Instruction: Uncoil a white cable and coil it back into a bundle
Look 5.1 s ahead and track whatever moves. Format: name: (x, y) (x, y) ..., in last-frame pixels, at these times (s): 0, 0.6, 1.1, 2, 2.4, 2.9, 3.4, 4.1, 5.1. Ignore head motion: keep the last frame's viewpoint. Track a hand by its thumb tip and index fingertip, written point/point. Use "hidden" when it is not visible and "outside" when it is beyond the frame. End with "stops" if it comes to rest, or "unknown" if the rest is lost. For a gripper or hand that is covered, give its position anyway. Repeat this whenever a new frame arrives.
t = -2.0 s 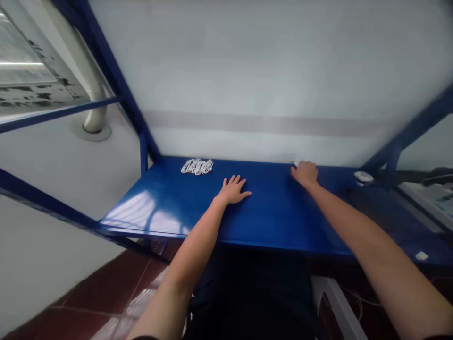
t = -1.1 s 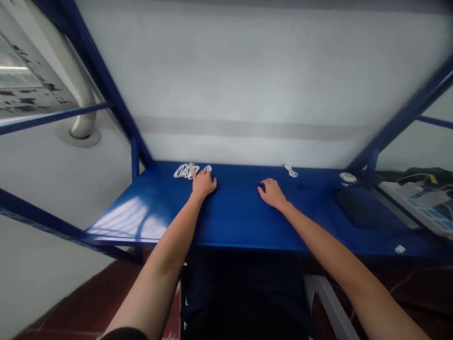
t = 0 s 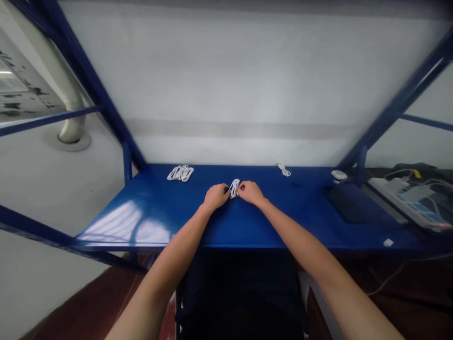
white cable: (234, 188) (232, 187) (241, 188) (241, 188) (242, 190) (242, 189) (243, 189) stops
left hand: (230, 191)/(230, 191) (220, 190)/(219, 188) (213, 189)/(213, 189) (197, 191)/(197, 194) (196, 191)/(196, 192) (195, 192)/(196, 191) (195, 193)/(195, 194) (195, 193)/(195, 194) (231, 193)/(230, 194)
right hand: (238, 189)/(238, 192) (245, 190)/(247, 190) (280, 192)/(279, 190) (284, 194)/(284, 195) (290, 195)/(290, 196) (290, 194)/(289, 194) (290, 195)/(290, 195) (290, 195)/(290, 197) (255, 194)/(257, 193)

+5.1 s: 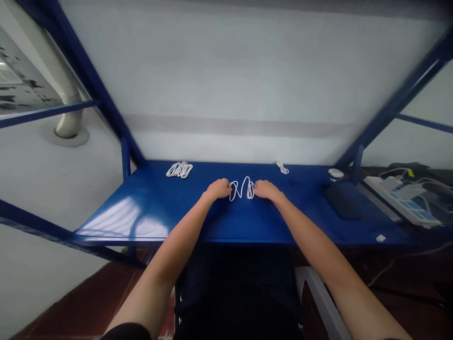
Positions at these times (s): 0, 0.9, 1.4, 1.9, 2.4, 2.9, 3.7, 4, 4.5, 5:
left hand: (229, 189)/(228, 191) (239, 189)/(236, 193) (240, 192)/(237, 193) (242, 191)/(239, 195) (243, 196)/(238, 194) (237, 195)/(236, 194) (234, 193)/(234, 193) (235, 194)/(234, 192) (237, 190)/(236, 189) (239, 187)/(239, 185)
right hand: (253, 190)/(255, 190) (246, 200)/(245, 203) (240, 199)/(249, 201) (240, 196)/(249, 199) (244, 194)/(245, 181) (244, 194)/(242, 184) (239, 191)/(238, 191) (239, 192)/(237, 191) (239, 189)/(241, 192) (242, 177)/(240, 184)

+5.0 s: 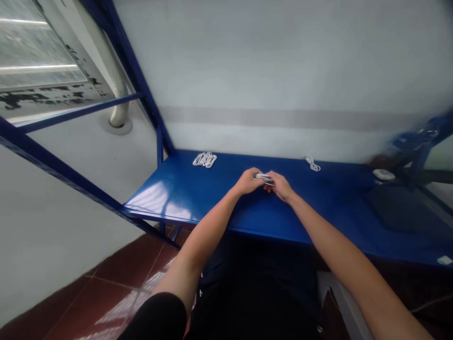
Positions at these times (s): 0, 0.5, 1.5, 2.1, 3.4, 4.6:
white cable: (264, 178) (264, 180) (265, 181) (262, 181) (273, 183) (261, 172)
left hand: (262, 180)/(263, 178) (265, 176)/(267, 176) (265, 171)/(265, 179) (260, 170)/(257, 183) (271, 187)/(266, 187) (263, 173)/(261, 183)
right hand: (267, 170)/(264, 177) (267, 169)/(264, 180) (266, 168)/(265, 181) (265, 173)/(265, 184) (275, 169)/(275, 180) (337, 178)/(334, 178)

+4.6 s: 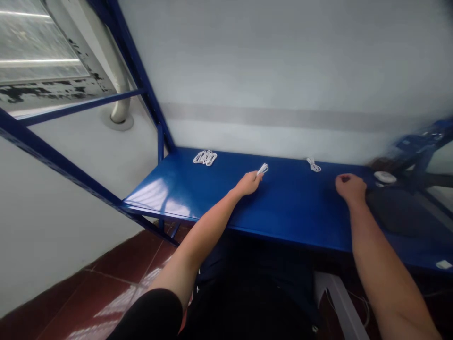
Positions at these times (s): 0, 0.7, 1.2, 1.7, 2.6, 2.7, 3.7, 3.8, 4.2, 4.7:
white cable: (261, 171) (262, 171) (265, 171) (265, 171) (268, 172) (270, 176) (263, 173) (264, 174) (267, 176) (269, 178)
left hand: (263, 173)/(260, 182) (264, 173)/(261, 182) (264, 168)/(263, 177) (264, 169)/(261, 178) (266, 171)/(263, 171) (268, 174)/(266, 174) (264, 172)/(261, 180) (263, 172)/(261, 180) (265, 179)/(262, 180) (266, 184)/(264, 184)
right hand: (337, 179)/(335, 179) (337, 175)/(334, 173) (263, 172)/(264, 171) (264, 179)/(265, 175) (265, 178)/(267, 177) (264, 179)/(267, 178) (259, 182)/(261, 184) (258, 185)/(261, 185) (264, 177)/(266, 179) (265, 180)/(267, 181)

